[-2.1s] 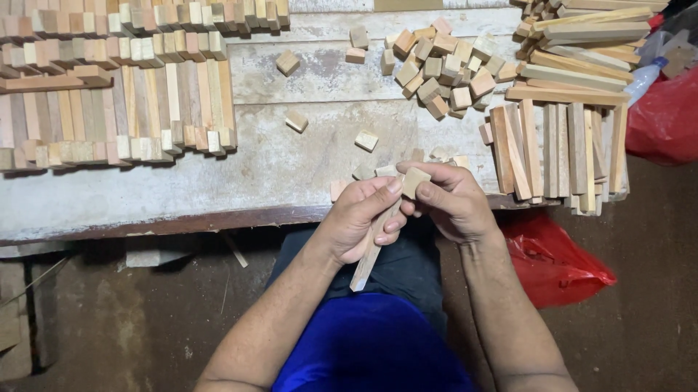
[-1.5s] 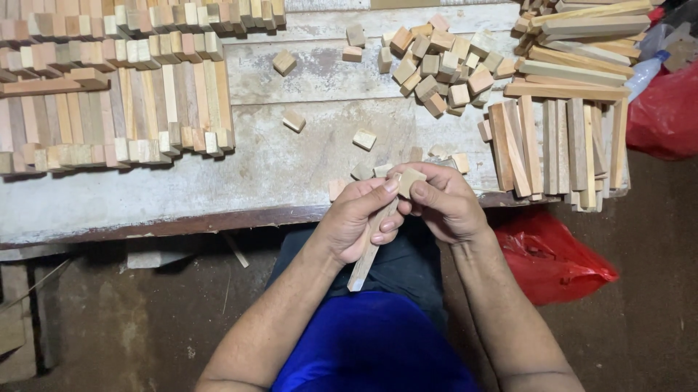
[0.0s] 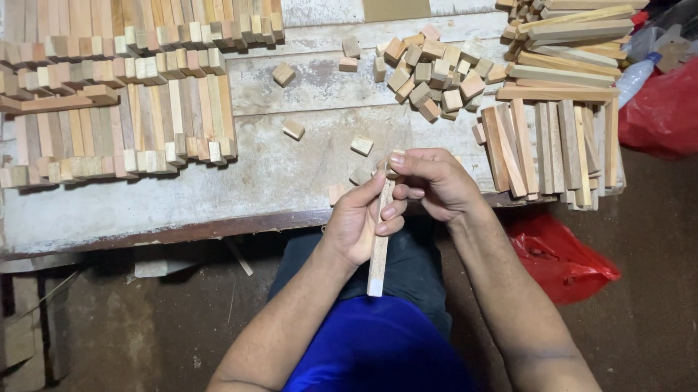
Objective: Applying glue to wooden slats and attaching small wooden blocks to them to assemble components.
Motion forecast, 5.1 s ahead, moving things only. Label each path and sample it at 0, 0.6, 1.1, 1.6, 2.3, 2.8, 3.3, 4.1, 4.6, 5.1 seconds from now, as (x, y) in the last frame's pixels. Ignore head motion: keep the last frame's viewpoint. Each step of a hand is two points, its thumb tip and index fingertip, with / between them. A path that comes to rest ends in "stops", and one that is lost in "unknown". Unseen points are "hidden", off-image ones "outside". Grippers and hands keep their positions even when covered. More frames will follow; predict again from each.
tan wooden slat: (382, 233) (387, 186) (343, 156) (344, 160) (339, 169) (358, 201) (355, 207) (369, 222) (378, 219) (377, 220)
small tan wooden block: (396, 162) (438, 135) (400, 179) (366, 215) (347, 230) (358, 261) (356, 270) (362, 289) (372, 292) (370, 292)
small cream wooden block: hidden hidden hidden (412, 52) (405, 90) (397, 157) (399, 162) (403, 169) (395, 161) (395, 163)
left hand: (387, 170)/(402, 174) (384, 209)/(391, 165) (311, 133)/(348, 150) (349, 136)/(367, 146) (342, 137)/(369, 130) (384, 161)/(397, 166) (385, 166)/(399, 174) (392, 173)/(407, 182) (385, 170)/(408, 171) (384, 171)/(405, 173)
right hand: (391, 158)/(389, 172) (442, 121)/(441, 141) (451, 117)/(456, 104) (413, 79)/(417, 62) (420, 103)/(411, 88) (410, 162)/(386, 140) (406, 171)/(391, 147) (397, 172)/(386, 169) (384, 164)/(381, 171) (390, 165)/(386, 170)

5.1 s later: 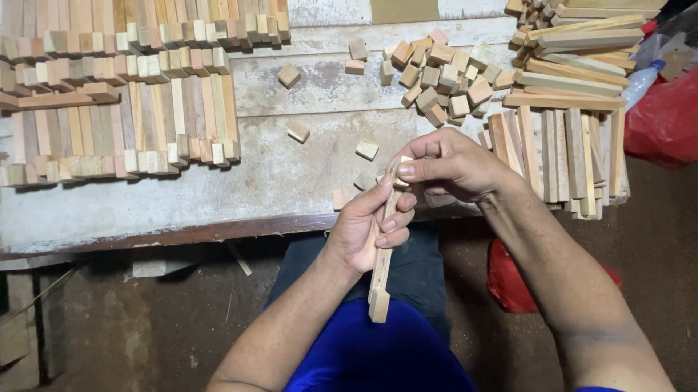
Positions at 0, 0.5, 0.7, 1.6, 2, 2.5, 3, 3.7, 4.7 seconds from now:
tan wooden slat: (387, 233) (379, 219) (364, 205) (129, 104) (85, 103) (82, 104) (70, 100) (73, 113) (73, 113)
small tan wooden block: (378, 306) (394, 277) (392, 254) hidden hidden hidden hidden (114, 104) (114, 104)
small cream wooden block: (402, 171) (368, 157) (342, 145) (84, 95) (39, 104) (37, 106) (23, 102) hidden hidden
pale wooden slat: (570, 84) (570, 84) (570, 84) (570, 84) (570, 84) (570, 84) (570, 84) (570, 84) (603, 75)
left hand: (391, 179)/(412, 181) (370, 188)/(391, 179) (349, 175)/(365, 163) (107, 191)/(112, 181) (97, 193)/(104, 185) (100, 190)/(106, 183) (104, 188)/(110, 181) (309, 161)/(318, 153) (469, 143)/(472, 135)
right hand: (398, 174)/(393, 178) (404, 154)/(405, 145) (368, 194)/(374, 183) (163, 113)/(167, 101) (103, 97)/(113, 91) (91, 98)/(105, 90) (87, 92)/(92, 93) (364, 153)/(370, 142) (526, 90)/(542, 77)

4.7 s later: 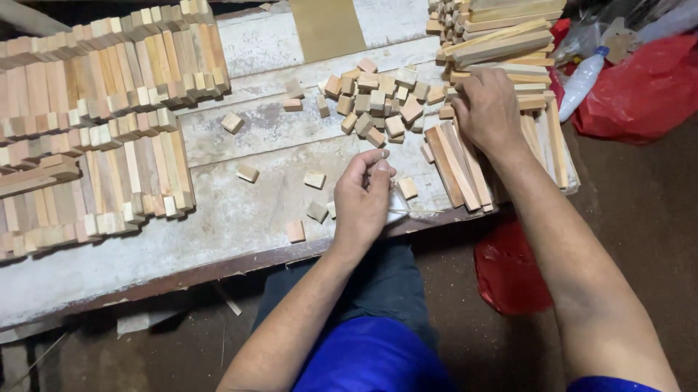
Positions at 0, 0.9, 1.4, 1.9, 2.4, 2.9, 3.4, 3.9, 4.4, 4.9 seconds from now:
pale wooden slat: (513, 78) (325, 188) (332, 240) (326, 243) (334, 255) (330, 257) (329, 258) (324, 291) (321, 370) (284, 294)
thin glue applicator stick: hidden hidden (401, 217) (393, 213) (380, 212) (379, 204) (377, 206) (372, 236) (383, 283) (322, 346)
left hand: (383, 164)/(389, 155) (349, 199)/(336, 168) (341, 220)/(357, 210) (331, 219)/(347, 206) (342, 228)/(363, 216) (340, 230)/(362, 218) (339, 231)/(361, 219) (333, 256)/(357, 241) (328, 321)/(355, 304) (282, 255)/(313, 238)
right hand: (451, 101)/(461, 88) (347, 155)/(349, 165) (418, 221)/(420, 218) (417, 218)/(417, 221) (403, 215)/(400, 214) (403, 208)/(400, 208) (402, 209)/(400, 210) (401, 239)/(398, 238) (413, 290)/(410, 286) (352, 337)/(347, 337)

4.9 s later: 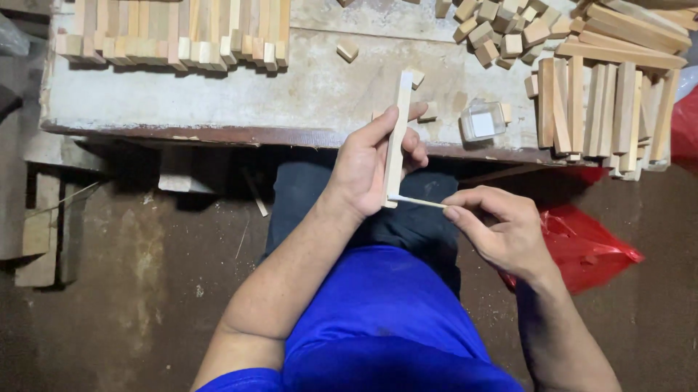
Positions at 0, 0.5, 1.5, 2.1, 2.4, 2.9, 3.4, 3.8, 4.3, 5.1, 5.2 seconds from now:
pale wooden slat: (398, 138) (398, 101) (415, 91) (445, 92) (436, 93) (439, 79) (437, 87) (431, 124) (431, 136) (436, 139) (441, 141)
thin glue applicator stick: (420, 201) (421, 151) (469, 128) (522, 103) stops
small pale wooden block: hidden hidden hidden hidden outside (475, 66) (473, 78) (481, 88) (478, 98) stops
left hand: (396, 110)/(424, 108) (395, 71)/(422, 73) (416, 59)/(442, 64) (453, 60)/(458, 75) (451, 56)/(460, 58) (467, 89)/(458, 44) (478, 86)/(473, 58) (460, 74)/(471, 101) (466, 86)/(474, 104) stops
right hand: (448, 204)/(443, 203) (441, 165)/(444, 157) (488, 153)/(492, 143) (516, 47)/(527, 30) (505, 9)/(513, 11) (483, 68)/(481, 69) (479, 77)/(476, 58) (486, 83)/(479, 74) (487, 93)/(476, 85) (477, 100)/(461, 99) (480, 94)/(465, 99)

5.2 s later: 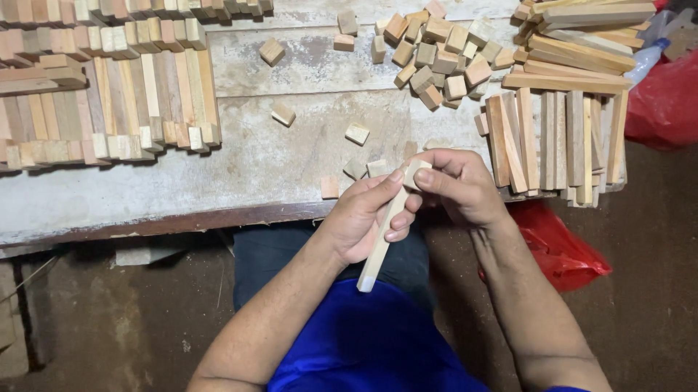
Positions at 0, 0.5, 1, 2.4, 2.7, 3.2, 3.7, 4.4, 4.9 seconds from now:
pale wooden slat: (385, 232) (385, 224) (382, 223) (331, 178) (346, 185) (363, 218) (363, 227) (368, 236) (370, 239)
small pale wooden block: (418, 174) (409, 163) (407, 163) hidden (345, 241) (359, 271) (353, 284) (354, 293) (358, 297)
small beige wooden block: hidden hidden hidden (428, 48) (420, 123) (394, 168) (402, 180) (405, 188) (405, 196)
left hand: (405, 174)/(416, 191) (400, 165)/(410, 181) (397, 164)/(403, 180) (329, 144)/(343, 157) (340, 149)/(357, 142) (376, 170)/(393, 173) (382, 180)/(398, 188) (389, 188)/(404, 199) (390, 181)/(408, 199)
right hand: (419, 176)/(406, 174) (407, 158)/(405, 170) (405, 163)/(406, 172) (419, 56)/(436, 56) (412, 139)/(429, 111) (395, 180)/(406, 150) (403, 186)/(394, 158) (408, 196)/(390, 179) (403, 207)/(385, 186)

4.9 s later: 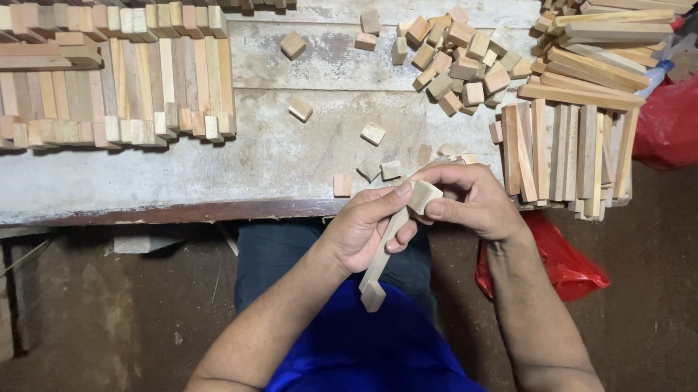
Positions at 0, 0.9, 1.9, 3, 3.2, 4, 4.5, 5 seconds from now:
pale wooden slat: (387, 240) (396, 237) (393, 235) (339, 170) (297, 148) outside outside outside
small pale wooden block: (373, 297) (384, 301) (382, 298) (374, 217) hidden hidden hidden hidden
small beige wooden block: (425, 198) (426, 188) (416, 175) (306, 113) (262, 110) outside outside outside
left hand: (412, 183)/(428, 202) (411, 187)/(434, 196) (403, 178)/(415, 193) (328, 156)/(337, 145) (297, 145)/(305, 134) (96, 128)/(107, 120) (36, 24)/(7, 18) (40, 11)/(17, 6)
right hand: (423, 210)/(405, 187) (428, 192)/(410, 184) (410, 178)/(405, 185) (345, 183)/(350, 160) (313, 167)/(317, 150) outside outside outside

